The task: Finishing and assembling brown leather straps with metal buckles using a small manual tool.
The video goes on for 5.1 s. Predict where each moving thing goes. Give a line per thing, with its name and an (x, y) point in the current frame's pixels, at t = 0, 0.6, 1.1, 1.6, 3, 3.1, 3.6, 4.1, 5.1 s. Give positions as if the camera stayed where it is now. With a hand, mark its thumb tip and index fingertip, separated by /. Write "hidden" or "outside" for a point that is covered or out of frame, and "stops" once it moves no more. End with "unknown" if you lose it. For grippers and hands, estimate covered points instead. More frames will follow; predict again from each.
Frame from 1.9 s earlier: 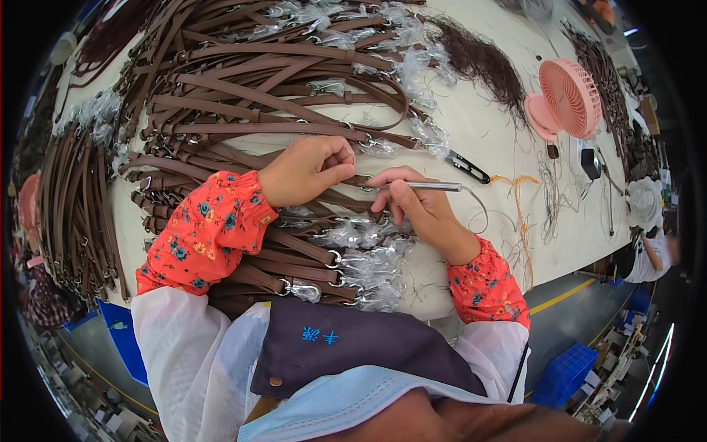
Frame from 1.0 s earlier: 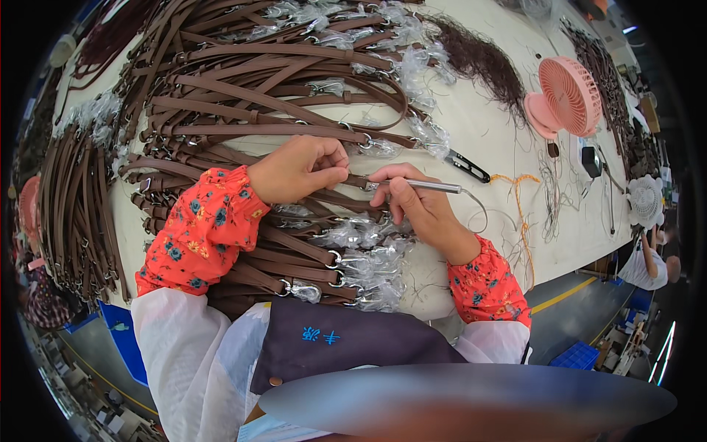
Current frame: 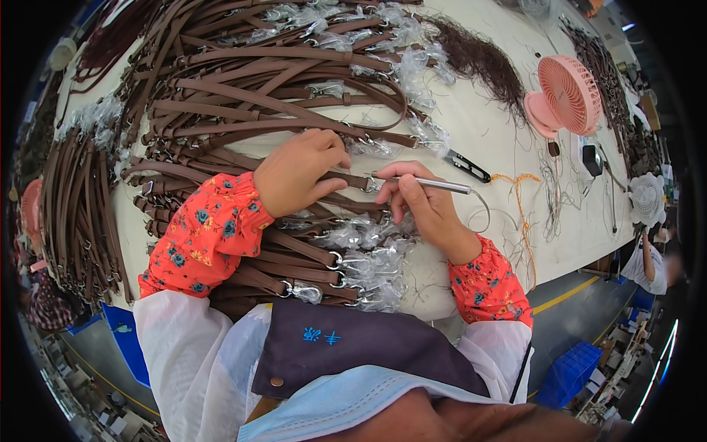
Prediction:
silver pen-shaped corded tool: (431, 183) (433, 186) (434, 188) (442, 182) (425, 180) (425, 180) (426, 180) (422, 191) (414, 212)
brown leather strap with metal clasp: (349, 180) (352, 185) (348, 172) (361, 181) (365, 185) (364, 185) (362, 185) (361, 186) (338, 231)
left hand: (344, 184)/(345, 168) (340, 187)/(335, 176) (336, 174)/(336, 163) (342, 190)/(336, 182) (352, 186)/(350, 175) (352, 186)/(349, 175) (353, 175)/(348, 166) (352, 175)/(348, 166) (340, 224)/(338, 223)

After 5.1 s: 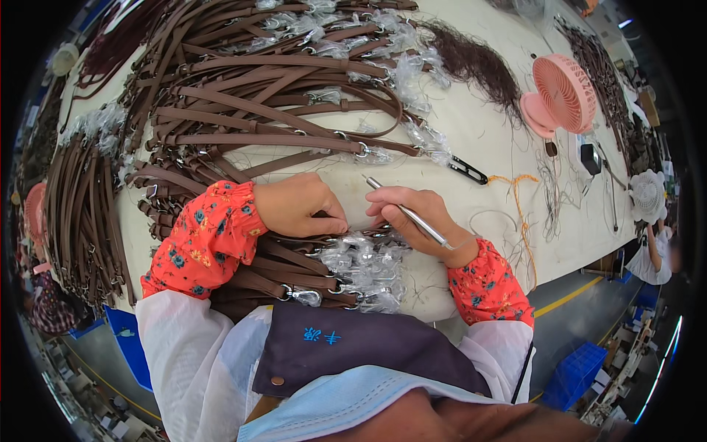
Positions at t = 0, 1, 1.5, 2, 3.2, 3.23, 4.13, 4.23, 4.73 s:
silver pen-shaped corded tool: (411, 214) (429, 191) (436, 183) (419, 187) (441, 174) (441, 176) (421, 185) (421, 185) (427, 182)
brown leather strap with metal clasp: (268, 139) (353, 192) (359, 173) (355, 190) (369, 188) (367, 189) stops
left hand: (340, 228)/(337, 227) (343, 196)/(349, 179) (340, 173)/(352, 165) (339, 183)/(346, 178) (354, 197)/(360, 190) (353, 194)/(359, 188) (353, 187)/(350, 182) (353, 188)/(350, 183) (352, 184)/(354, 176)
right hand: (382, 212)/(371, 197) (408, 186)/(390, 168) (415, 175)/(398, 158) (394, 183)/(377, 175) (426, 167)/(401, 166) (422, 169)/(398, 169) (393, 184)/(379, 191) (393, 184)/(378, 191) (398, 179)/(382, 184)

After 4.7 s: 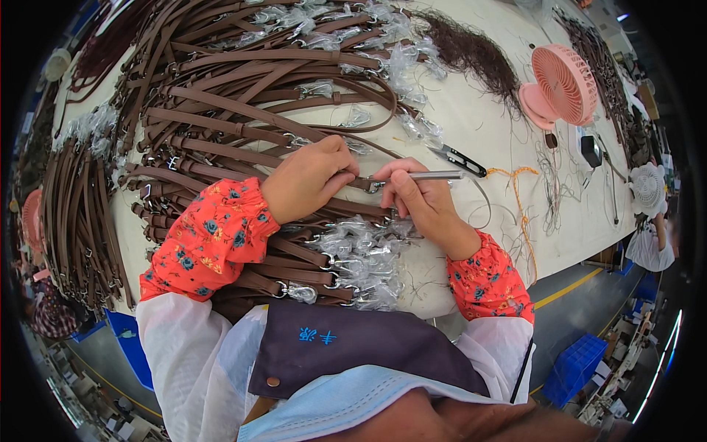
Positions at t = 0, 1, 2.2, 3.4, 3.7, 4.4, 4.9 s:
silver pen-shaped corded tool: (424, 176) (427, 176) (438, 173) (417, 181) stops
left hand: (347, 179)/(349, 171) (342, 187)/(341, 175) (352, 197)/(354, 179) (346, 180)/(342, 178) (348, 182)/(342, 179) (344, 192)/(346, 181) (343, 185)/(340, 176)
right hand: (394, 173)/(378, 179) (398, 173)/(379, 177) (418, 164)/(392, 156) (387, 181)/(370, 185) stops

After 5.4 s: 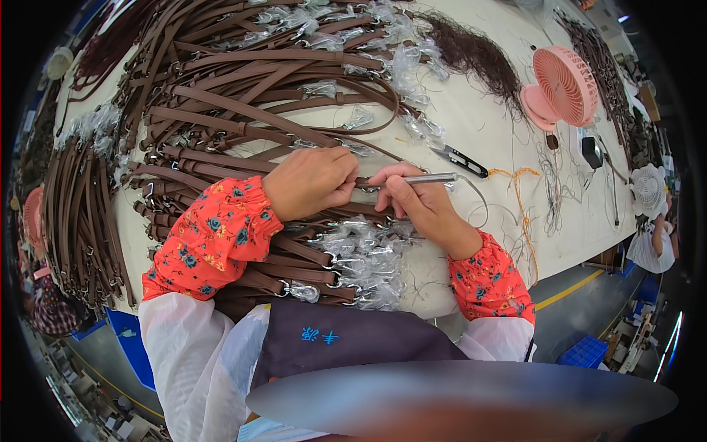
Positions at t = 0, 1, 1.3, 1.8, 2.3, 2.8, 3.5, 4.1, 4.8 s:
silver pen-shaped corded tool: (420, 179) (430, 193) (434, 184) (431, 184) (420, 186) (443, 170) (429, 178) (438, 173) (423, 168)
brown leather strap with metal clasp: (362, 182) (344, 187) stops
brown leather strap with metal clasp: (221, 124) (221, 124) (221, 124) (221, 124) (271, 137) (328, 151) (356, 172) (347, 167) (349, 172)
left hand: (348, 185)/(343, 176) (308, 135)/(305, 124) (311, 153)/(310, 142) (294, 120)/(293, 111) (262, 137)/(266, 122) (324, 161)/(328, 150) (355, 162)/(360, 155) (345, 173)/(355, 157) (351, 162)/(350, 153)
right hand: (390, 179)/(373, 183) (404, 187)/(383, 173) (416, 176)/(396, 159) (408, 179)/(386, 172) (402, 176)/(387, 158) (422, 156)/(405, 137) (410, 172)/(390, 153) (419, 166)/(394, 150) (403, 161)/(378, 165)

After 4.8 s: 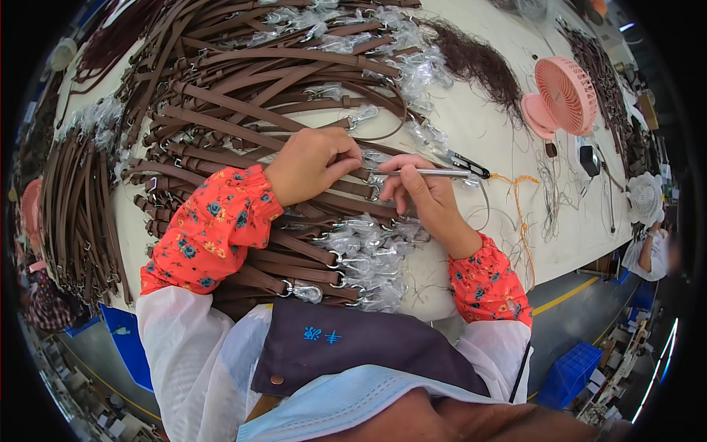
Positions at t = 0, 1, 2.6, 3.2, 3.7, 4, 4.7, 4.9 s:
left hand: (355, 165)/(354, 156) (349, 167)/(344, 163) (344, 171)/(346, 163) (348, 175)/(345, 168) (349, 189)/(357, 172) (350, 175)/(352, 169) (350, 171)/(348, 164) (349, 167)/(348, 162)
right hand: (407, 165)/(382, 169) (400, 167)/(377, 168) (396, 170)/(375, 175) (418, 169)/(392, 161) (417, 166)/(389, 162) (410, 168)/(385, 168) (396, 174)/(376, 178) (396, 174)/(376, 178)

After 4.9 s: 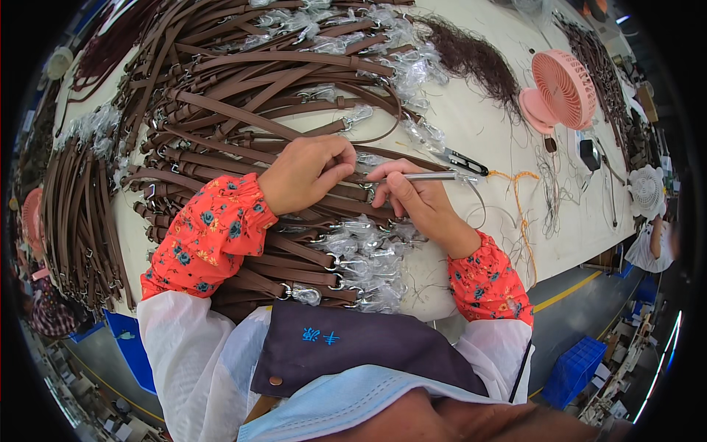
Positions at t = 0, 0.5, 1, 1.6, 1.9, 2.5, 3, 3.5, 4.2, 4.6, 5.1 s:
silver pen-shaped corded tool: (418, 177) (430, 173) (416, 178) (413, 178) (414, 178) (432, 181) (423, 179) (428, 186) (446, 173) (453, 165) (457, 158)
brown leather strap with metal clasp: (357, 178) (355, 189) (351, 186) (351, 187) (352, 186) (343, 221) (320, 191) hidden hidden hidden hidden
brown leather strap with metal clasp: (254, 119) (254, 119) (254, 119) (254, 119) (254, 119) (254, 119) (259, 120) (335, 176) (369, 178) (381, 165) (381, 164)
left hand: (346, 168)/(344, 163) (353, 179)/(349, 176) (350, 167)/(346, 162) (350, 168)/(346, 164) (349, 167)/(345, 163) (334, 220)/(344, 216) (318, 166)/(327, 150) (336, 179)/(347, 168) (352, 190)/(373, 171) (361, 169)/(375, 161) (368, 174)/(374, 165)
right hand: (392, 175)/(372, 178) (408, 168)/(383, 169) (389, 176)/(370, 180) (387, 176)/(368, 180) (387, 176)/(369, 180) (409, 170)/(396, 151) (403, 168)/(389, 150) (406, 177)/(392, 156) (426, 160)/(406, 139) (439, 152)/(416, 134) (450, 144)/(420, 130)

